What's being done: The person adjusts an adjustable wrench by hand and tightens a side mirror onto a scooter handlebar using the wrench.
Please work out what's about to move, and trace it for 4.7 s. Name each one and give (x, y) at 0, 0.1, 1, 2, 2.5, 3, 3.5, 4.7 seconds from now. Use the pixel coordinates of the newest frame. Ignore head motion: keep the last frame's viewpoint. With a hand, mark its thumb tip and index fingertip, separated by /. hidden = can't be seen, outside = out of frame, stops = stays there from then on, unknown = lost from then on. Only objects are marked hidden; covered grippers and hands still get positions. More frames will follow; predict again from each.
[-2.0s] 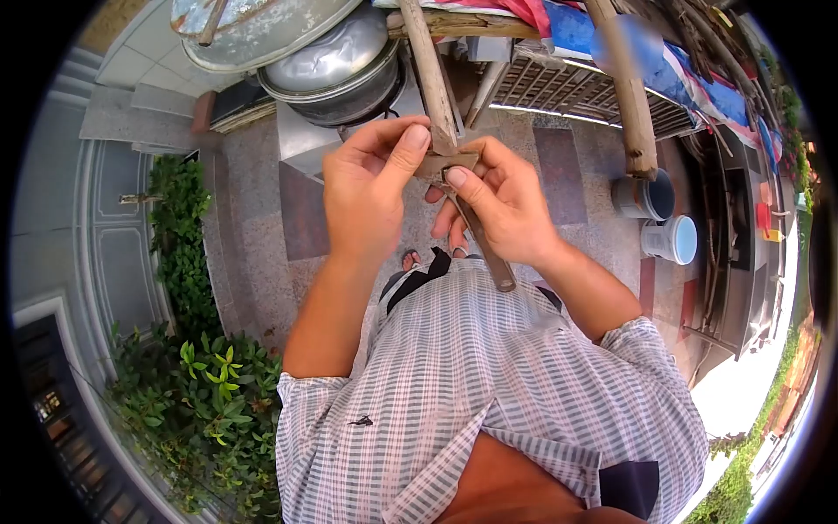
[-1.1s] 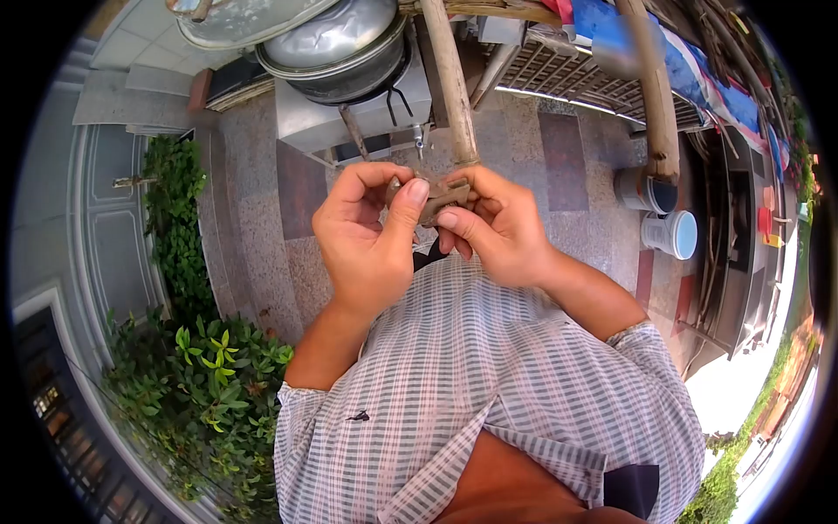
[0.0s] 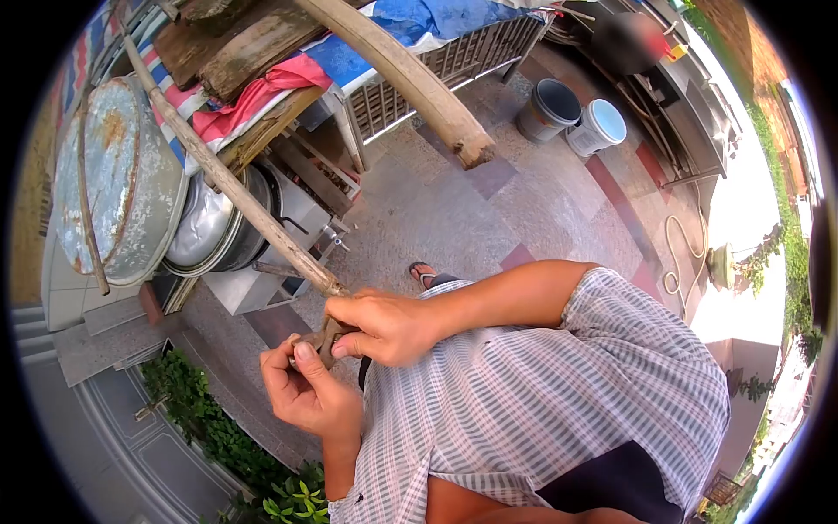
adjustable steel wrench: (335, 333) (336, 331) (345, 331) (377, 444) (442, 492) outside outside outside
left hand: (298, 346)/(298, 340) (301, 343)/(300, 341) (310, 339)/(310, 334) (352, 451)/(325, 444) (434, 514)/(426, 508) outside outside outside
right hand: (338, 353)/(344, 331) (338, 353)/(348, 330) (343, 357)/(359, 329) (350, 433)/(375, 440) (437, 502)/(438, 493) outside outside outside

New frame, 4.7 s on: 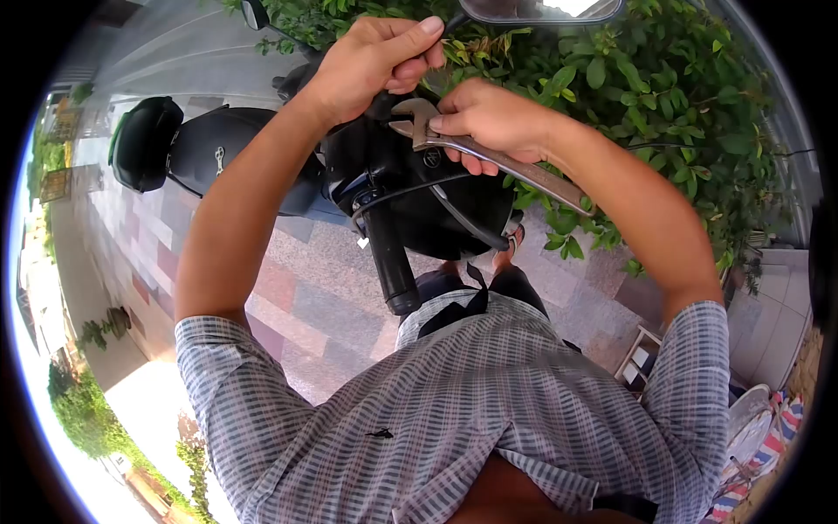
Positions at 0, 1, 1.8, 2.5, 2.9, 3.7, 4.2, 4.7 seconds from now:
adjustable steel wrench: (490, 155) (487, 157) (477, 138) (470, 131) (472, 131) (476, 175) (519, 218) (524, 233)
black scooter side mirror: (537, 8) (551, 21) outside outside (575, 5) (560, 11) (497, 32) (210, 123)
left hand: (433, 22)/(433, 62) (422, 31)/(426, 72) (436, 30)/(435, 71) (428, 40)/(429, 69) (424, 58)/(433, 40) (433, 35)/(431, 74) (424, 79)/(408, 86) (303, 71)/(318, 104)
right hand: (433, 123)/(446, 144) (420, 123)/(430, 147) (395, 118)/(425, 141) (414, 115)/(432, 137) (408, 119)/(435, 139) (419, 133)/(430, 169) (492, 184)/(475, 195) (501, 197)/(490, 206)

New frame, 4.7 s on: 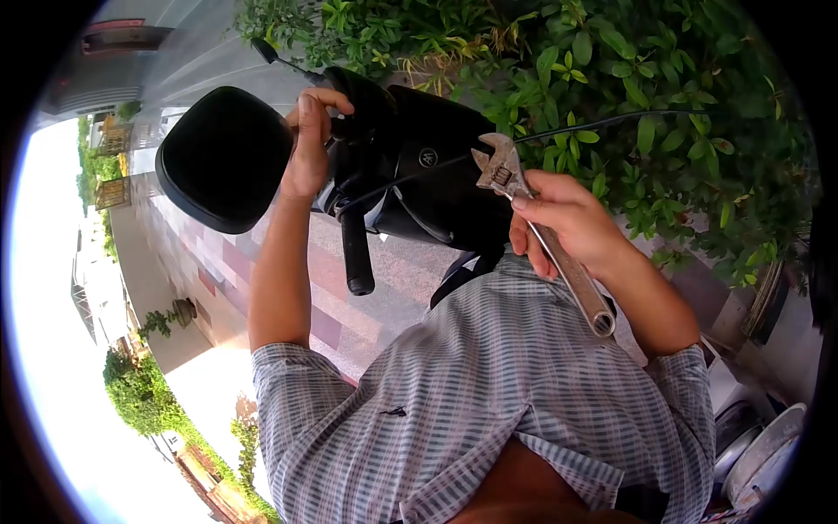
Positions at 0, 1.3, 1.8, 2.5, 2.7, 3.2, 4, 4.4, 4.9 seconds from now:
adjustable steel wrench: (545, 236) (560, 226) (453, 154) (418, 171) (412, 168) (396, 160) (418, 144) (446, 126) (426, 129)
black scooter side mirror: (228, 160) (261, 53) (239, 66) (238, 83) (238, 91) hidden hidden hidden hidden
left hand: (308, 97)/(335, 121) (288, 83)/(298, 85) (266, 93)/(280, 92) (261, 100)/(276, 99) (260, 102)/(276, 102) (260, 101)/(276, 101) (274, 83)/(292, 86) (289, 79)/(309, 81) (276, 94)/(296, 92)
right hand: (518, 199)/(510, 208) (545, 201)/(529, 202) (393, 141)/(419, 160) (358, 160)/(380, 180) (354, 164)/(378, 183) (344, 160)/(361, 179) (367, 147)/(392, 164) (433, 133)/(426, 138) (436, 139)/(389, 131)

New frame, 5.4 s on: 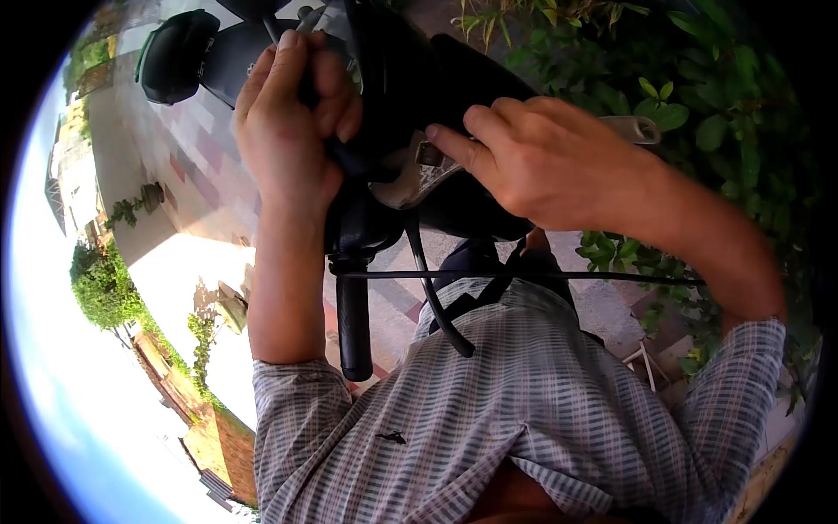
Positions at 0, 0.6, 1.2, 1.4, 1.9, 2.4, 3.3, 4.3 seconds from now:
adjustable steel wrench: (511, 147) (484, 148) (475, 150) (491, 151) (547, 147) (609, 138) (632, 334) (616, 338)
black scooter side mirror: (251, 7) (222, 12) (267, 5) (282, 4) (319, 3) outside (560, 20) outside
left hand: (288, 39)/(323, 42) (254, 64)/(286, 60) (267, 65)/(299, 66) (295, 52)/(322, 59) (360, 28)/(383, 44) (347, 14)/(372, 26) (462, 113)/(438, 93) outside
right hand: (494, 160)/(448, 125) (452, 170)/(406, 140) (461, 170)/(451, 156) (478, 168)/(460, 150) (531, 153)/(478, 125) (617, 149)/(571, 108) (620, 345)/(636, 317) (605, 348)/(616, 320)

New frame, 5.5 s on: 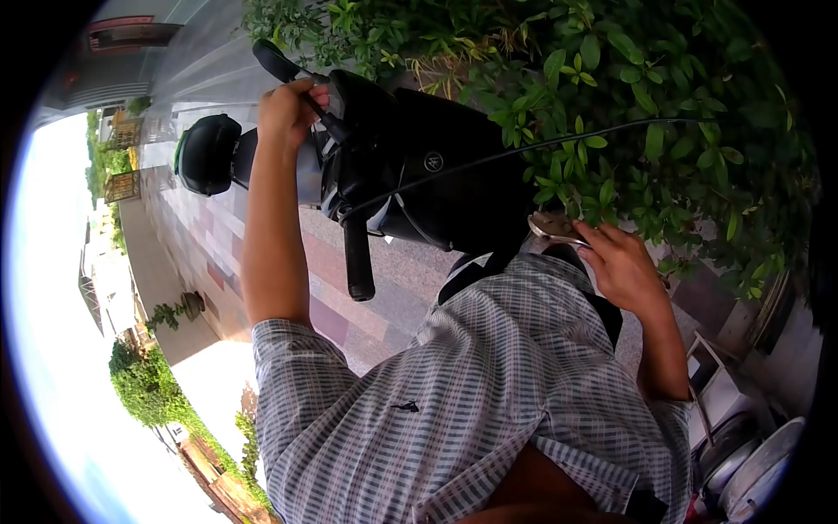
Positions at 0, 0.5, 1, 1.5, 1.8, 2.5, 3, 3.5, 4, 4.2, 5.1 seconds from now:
adjustable steel wrench: (589, 240) (582, 247) (524, 135) (481, 136) (460, 144) (462, 117) (609, 155) (622, 193) (633, 208) (635, 215) (638, 219)
black scooter side mirror: (275, 60) (215, 146) (222, 191) (250, 150) (209, 191) (273, 82) (390, 29) (265, 69) (228, 176) (200, 164) (215, 194)
left hand: (307, 82)/(312, 81) (269, 125)/(277, 120) (295, 142)/(298, 123) (316, 135)/(320, 127) (281, 143)/(298, 133) (301, 85)/(315, 87) (357, 95)/(356, 92) (287, 84)/(302, 80) (302, 136)/(313, 128) (252, 143)/(267, 127) (287, 157)/(291, 130)
right hand: (585, 253)/(579, 221) (581, 260)/(572, 232) (501, 131)/(510, 144) (442, 128)/(452, 139) (418, 138)/(428, 152) (429, 120)/(443, 120) (590, 132)/(589, 136) (608, 169)/(605, 172) (619, 187)/(616, 187) (622, 192)/(619, 191) (626, 197)/(623, 196)

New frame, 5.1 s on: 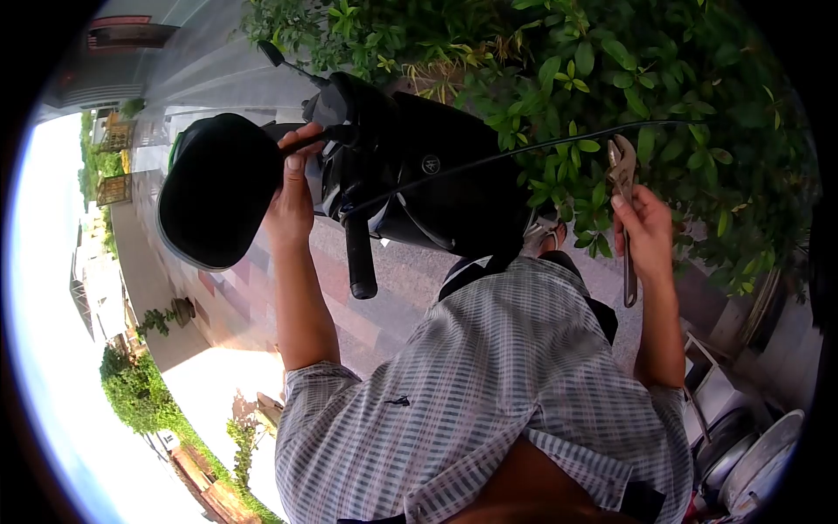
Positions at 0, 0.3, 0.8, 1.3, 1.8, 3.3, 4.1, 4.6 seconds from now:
adjustable steel wrench: (627, 217) (622, 217) (626, 217) (624, 216) (624, 220) (523, 235) (430, 202) (423, 195)
black scooter side mirror: (220, 190) (367, 13) (222, 193) (239, 105) (376, 14) (201, 183) (203, 182) (206, 179)
left hand: (292, 156)/(297, 130) (371, 51)/(377, 56) (304, 144)/(306, 119) (281, 106)/(289, 102) (380, 48)/(376, 62) (267, 121)/(284, 156) (259, 126)/(280, 159) (255, 130)/(281, 158)
right hand: (615, 196)/(612, 196) (610, 196)/(608, 196) (616, 197)/(613, 198) (614, 195)/(611, 198) (612, 201)/(609, 199) (491, 239)/(509, 229) (395, 180)/(410, 196) (386, 178)/(401, 185)

